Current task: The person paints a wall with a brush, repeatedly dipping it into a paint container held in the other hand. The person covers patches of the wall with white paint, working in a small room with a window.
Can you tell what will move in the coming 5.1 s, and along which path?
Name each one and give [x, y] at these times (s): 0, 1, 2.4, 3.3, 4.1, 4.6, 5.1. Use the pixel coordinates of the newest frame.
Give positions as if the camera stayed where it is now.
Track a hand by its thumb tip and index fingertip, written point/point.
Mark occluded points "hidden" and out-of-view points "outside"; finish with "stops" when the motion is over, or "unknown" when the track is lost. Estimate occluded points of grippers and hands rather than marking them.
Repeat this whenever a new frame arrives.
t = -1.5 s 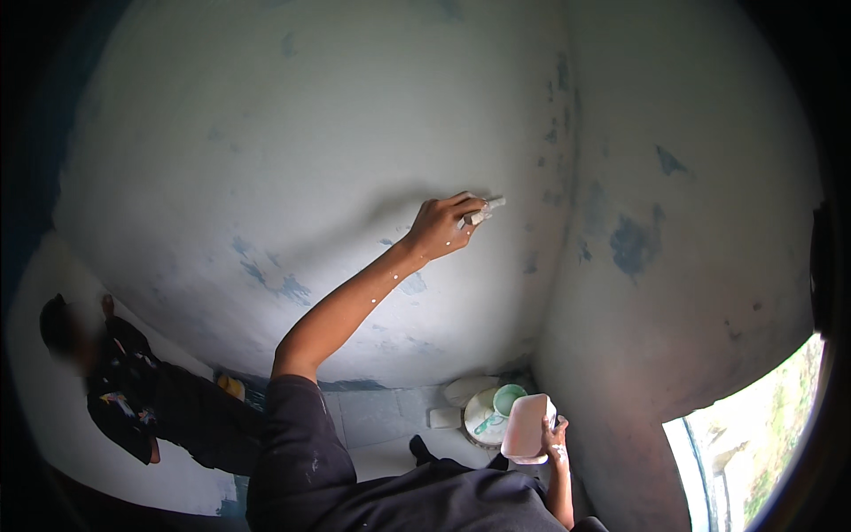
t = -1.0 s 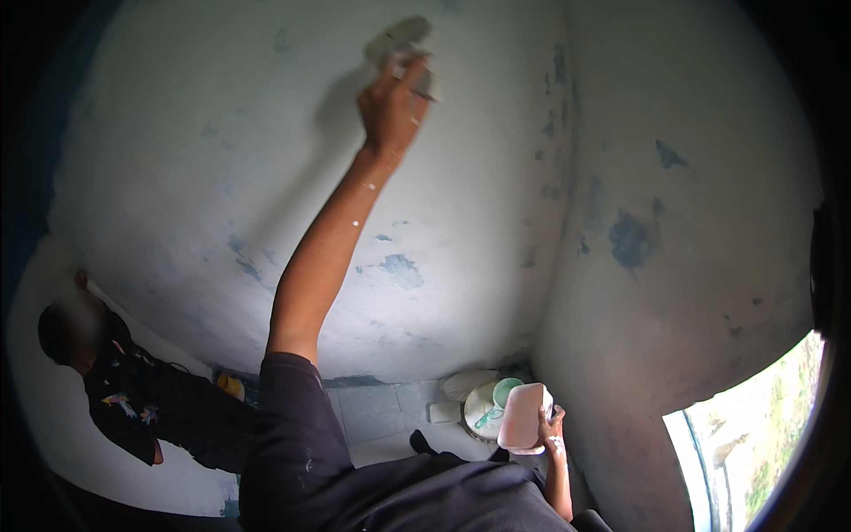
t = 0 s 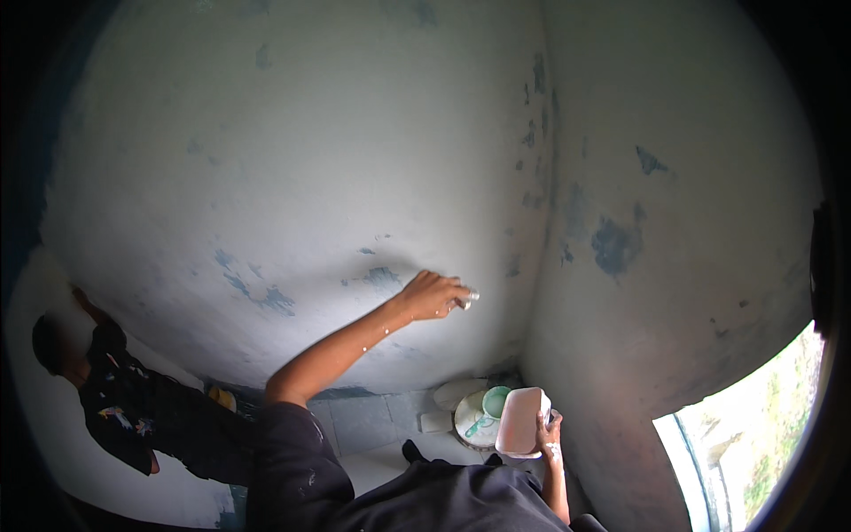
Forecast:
wide white paintbrush: [467, 297] [487, 386] [494, 392] [481, 388] [493, 367] [418, 172] [384, 128]
pink rectangular paint container: [523, 423] [501, 399] [507, 402] [512, 400] [519, 393] [519, 392] [528, 393]
left hand: [454, 303]/[470, 295] [488, 380]/[480, 383] [490, 385]/[486, 387] [460, 379]/[460, 387] [485, 374]/[487, 369] [408, 179]/[407, 154] [367, 110]/[379, 91]
right hand: [537, 413]/[554, 410] [521, 397]/[527, 387] [526, 399]/[532, 390] [534, 394]/[539, 386] [546, 390]/[543, 383] [545, 387]/[543, 379] [550, 390]/[556, 382]

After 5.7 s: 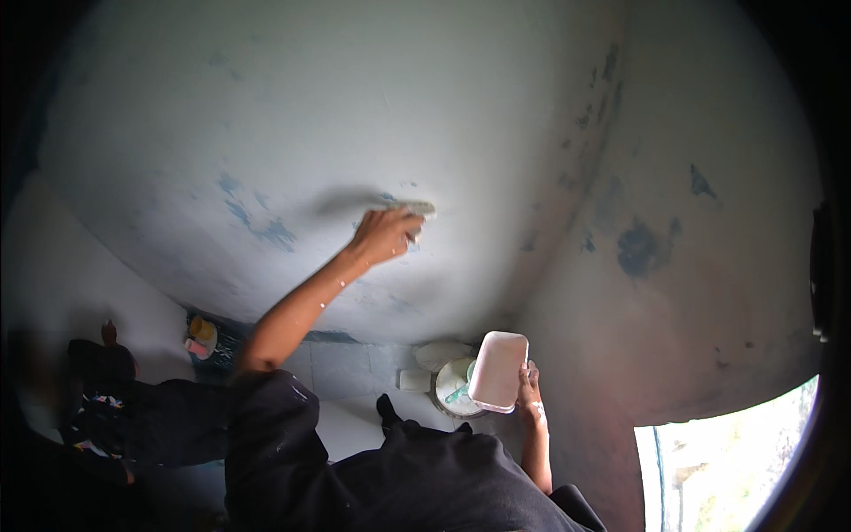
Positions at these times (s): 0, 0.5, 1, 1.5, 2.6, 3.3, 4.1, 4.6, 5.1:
wide white paintbrush: [415, 217] [415, 220] [414, 224] [379, 141] [389, 123] [431, 209] [407, 171] [398, 192] [391, 145]
pink rectangular paint container: [499, 374] [495, 375] [498, 376] [496, 380] [502, 388] [500, 394] stops

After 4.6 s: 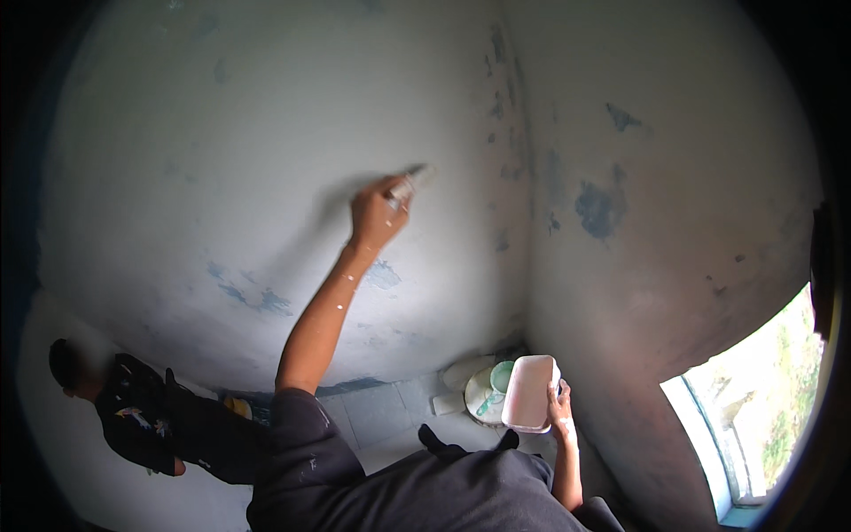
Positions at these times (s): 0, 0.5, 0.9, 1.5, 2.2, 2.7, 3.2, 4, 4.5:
wide white paintbrush: [407, 186] [392, 132] [472, 237] [459, 246] [437, 202] [412, 196] [470, 302] [466, 276] [410, 214]
left hand: [409, 198]/[409, 184] [403, 176]/[415, 155] [467, 250]/[471, 239] [458, 269]/[467, 260] [442, 243]/[450, 228] [418, 224]/[420, 215] [472, 316]/[477, 303] [467, 302]/[476, 289] [422, 247]/[428, 234]

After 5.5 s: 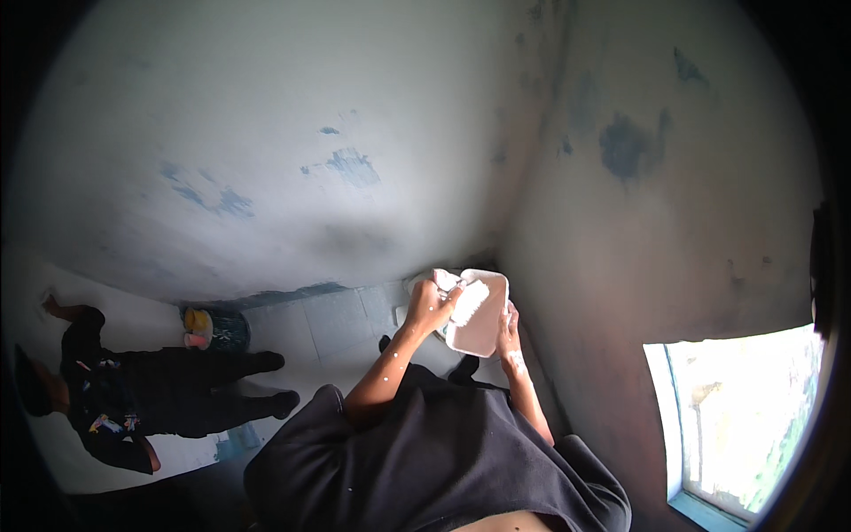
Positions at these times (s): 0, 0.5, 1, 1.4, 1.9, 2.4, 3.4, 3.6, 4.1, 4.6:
wide white paintbrush: [461, 295] [472, 285] [466, 291] [457, 307] [448, 317] [428, 252] [349, 133] [293, 77] [408, 220] [331, 81]
pink rectangular paint container: [477, 314] [478, 309] [479, 313] [493, 311] [492, 310] [486, 306] [496, 311] [499, 310] [500, 314] [522, 316]
left hand: [461, 286]/[455, 286] [474, 283]/[465, 287] [463, 276]/[456, 284] [439, 289]/[441, 295] [419, 327]/[425, 322] [394, 276]/[401, 282] [351, 156]/[366, 164] [305, 113]/[322, 113] [410, 230]/[415, 238] [344, 115]/[359, 122]
right hand: [505, 309]/[509, 301] [506, 306]/[507, 294] [508, 308]/[510, 297] [525, 306]/[522, 298] [521, 301]/[524, 294] [518, 302]/[523, 287] [526, 306]/[534, 297] [527, 307]/[535, 298] [528, 310]/[537, 305] [546, 319]/[556, 319]

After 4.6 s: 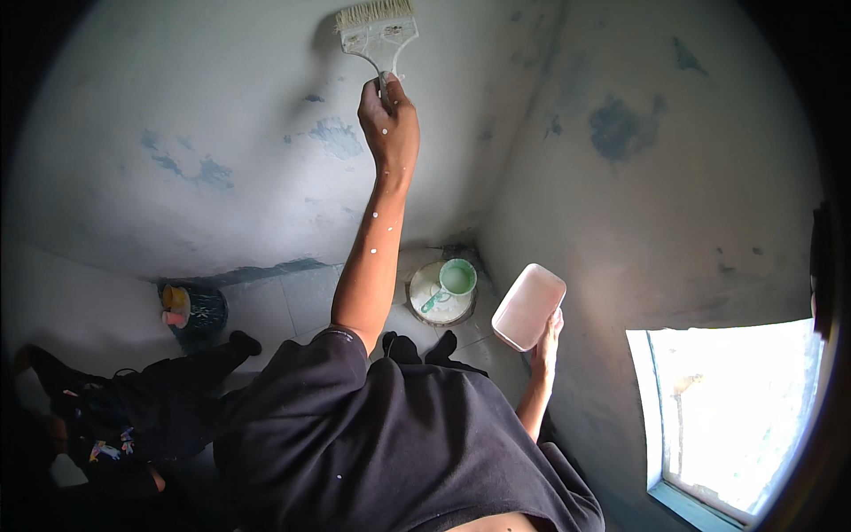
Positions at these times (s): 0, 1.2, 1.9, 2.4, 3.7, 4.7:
wide white paintbrush: [379, 39] [407, 213] [464, 144] [411, 194] [387, 192] [442, 206]
pink rectangular paint container: [528, 307] [525, 312] [512, 309] [517, 323] [507, 309] [511, 311]
left hand: [392, 85]/[405, 95] [415, 221]/[413, 227] [465, 183]/[461, 182] [419, 208]/[422, 216] [390, 215]/[400, 225] [445, 217]/[449, 223]
right hand: [556, 313]/[557, 310] [553, 318]/[551, 309] [542, 314]/[534, 306] [546, 321]/[536, 315] [536, 309]/[531, 302] [540, 311]/[537, 305]

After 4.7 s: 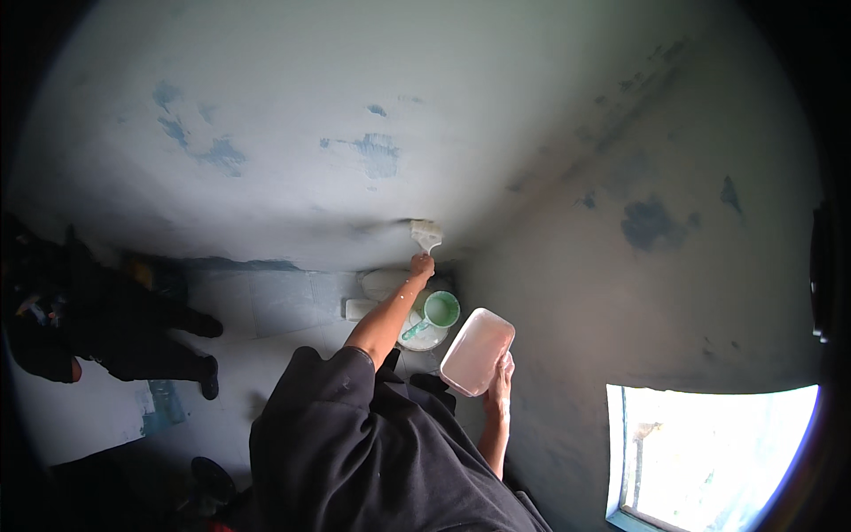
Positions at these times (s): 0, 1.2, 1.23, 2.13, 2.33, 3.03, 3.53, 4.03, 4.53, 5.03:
wide white paintbrush: [425, 237] [492, 206] [500, 193] [532, 147] [511, 146] [475, 268] [474, 312] [457, 329] [458, 323] [478, 334]
pink rectangular paint container: [476, 352] [476, 368] [476, 368] [487, 373] [496, 364] [483, 353] [466, 348] stops
left hand: [427, 248]/[430, 255] [496, 228]/[492, 232] [506, 218]/[503, 223] [521, 178]/[521, 183] [505, 181]/[503, 182] [450, 271]/[451, 272] [452, 306]/[450, 306] [453, 309]/[443, 311] [454, 313]/[444, 311] [461, 338]/[472, 328]
right hand: [506, 356]/[506, 350] [503, 373]/[505, 374] [503, 375]/[504, 375] [514, 380]/[506, 376] [518, 374]/[510, 367] [509, 365]/[511, 360] [493, 353]/[498, 346] [488, 351]/[496, 342] stops

